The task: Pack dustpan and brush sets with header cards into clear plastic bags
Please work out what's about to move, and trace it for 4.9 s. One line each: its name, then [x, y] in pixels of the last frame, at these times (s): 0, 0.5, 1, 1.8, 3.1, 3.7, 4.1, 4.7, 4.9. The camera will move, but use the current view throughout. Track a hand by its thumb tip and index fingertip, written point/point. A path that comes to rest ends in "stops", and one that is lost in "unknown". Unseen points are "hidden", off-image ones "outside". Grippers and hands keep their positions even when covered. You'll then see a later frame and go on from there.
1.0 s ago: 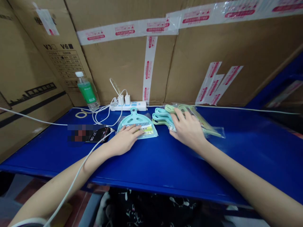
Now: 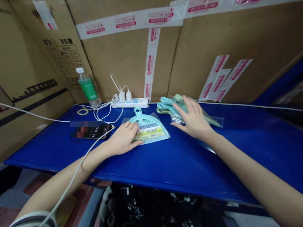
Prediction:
light blue dustpan: [144, 125] [144, 124] [145, 126] [144, 126] [147, 133] [164, 146] [161, 143] [146, 124] [149, 127]
light blue hand brush: [146, 127] [144, 126] [146, 128] [145, 128] [146, 133] [163, 145] [160, 142] [145, 124] [149, 127]
clear plastic bag: [150, 129] [147, 130] [149, 138] [147, 140] [151, 145] [175, 154] [171, 150] [152, 134] [156, 137]
yellow header card: [151, 133] [149, 134] [151, 135] [151, 134] [159, 147] [139, 109] stops
left hand: [143, 141]/[138, 135] [139, 137]/[141, 137] [147, 146]/[142, 144] [144, 142]/[142, 143] [126, 124]/[137, 117] [140, 143]/[143, 132] [142, 138]/[140, 132] [122, 118]/[129, 114] [125, 121]/[132, 115]
right hand: [171, 120]/[170, 105] [156, 128]/[153, 131] [163, 145]/[163, 149] [155, 146]/[153, 149] [166, 143]/[164, 150] [145, 105]/[137, 104] [146, 108]/[142, 108] [167, 114]/[163, 117] [164, 121]/[159, 118]

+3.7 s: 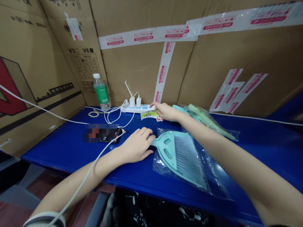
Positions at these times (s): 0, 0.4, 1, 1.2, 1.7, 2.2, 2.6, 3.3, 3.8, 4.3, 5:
light blue dustpan: [178, 154] [174, 151] [159, 131] [162, 134] [170, 131] [178, 124] [169, 133] [165, 153] [164, 154] [167, 144] [166, 126]
light blue hand brush: [176, 153] [172, 150] [162, 130] [165, 134] [171, 130] [180, 123] [170, 133] [167, 154] [165, 154] [168, 148] [190, 149]
clear plastic bag: [188, 164] [183, 160] [166, 141] [170, 144] [177, 144] [104, 88] [108, 116] [108, 118] stops
left hand: [152, 150]/[154, 138] [153, 144]/[151, 138] [137, 123]/[143, 119] [139, 126]/[147, 121] [160, 146]/[168, 140] [96, 114]/[108, 101] [119, 119]/[116, 115] [146, 148]/[147, 143] [145, 147]/[147, 143] [149, 147]/[151, 143] [147, 124]/[151, 119]
right hand: [156, 111]/[148, 110] [158, 115]/[153, 114] [182, 123]/[176, 124] [179, 129]/[172, 126] [181, 125]/[174, 121] [191, 119]/[186, 115] [181, 128]/[176, 123] [171, 129]/[166, 122] [178, 122]/[174, 117] [157, 168]/[163, 166] [179, 158]/[182, 156]

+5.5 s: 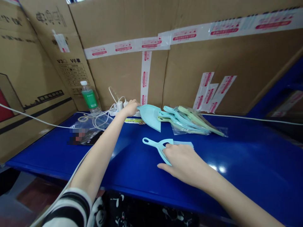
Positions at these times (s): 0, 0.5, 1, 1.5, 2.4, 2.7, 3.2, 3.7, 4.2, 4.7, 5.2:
light blue hand brush: [168, 148] [171, 154] [166, 156] stops
green dustpan and brush set: [195, 119] [195, 119] [188, 118] [176, 108] [149, 145] [149, 144] [146, 144] [143, 138] [145, 138] [145, 137] [147, 145]
clear plastic bag: [201, 121] [201, 121] [193, 119] [179, 109] [153, 152] [153, 151] [149, 149] [145, 142] [148, 143] [150, 143] [153, 151]
yellow header card: hidden hidden hidden [173, 105] [149, 141] [149, 140] [150, 140] [150, 136] [148, 137] [149, 137] [164, 142]
left hand: [137, 110]/[141, 109] [138, 110]/[145, 107] [152, 134]/[155, 135] [137, 146]/[137, 149] [131, 147]/[136, 138] [127, 148]/[136, 137] [122, 146]/[139, 135] [121, 137]/[134, 125] [125, 137]/[138, 131] [124, 137]/[138, 132] [126, 141]/[140, 136]
right hand: [160, 164]/[166, 161] [164, 143]/[164, 143] [195, 119]/[195, 121] [172, 116]/[173, 119] [152, 141]/[154, 134] [156, 149]/[153, 146] [163, 139]/[162, 139] [156, 132]/[152, 129] [152, 132]/[152, 127] [156, 128]/[156, 131] [162, 139]/[158, 130]

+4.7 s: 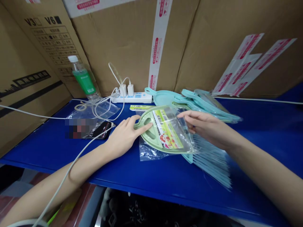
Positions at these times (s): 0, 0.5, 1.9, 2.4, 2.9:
green dustpan and brush set: [161, 129] [165, 139] [163, 130] [170, 126] hidden
clear plastic bag: [167, 136] [172, 146] [174, 137] [182, 136] [64, 69]
yellow header card: [168, 129] [192, 137] [139, 108] stops
left hand: [133, 129]/[151, 123] [136, 134]/[154, 128] [135, 125]/[152, 122] [144, 148]/[161, 146] [70, 107]/[81, 104]
right hand: [180, 117]/[174, 121] [184, 132]/[174, 119] [179, 129]/[178, 124] [189, 124]/[181, 115] unknown

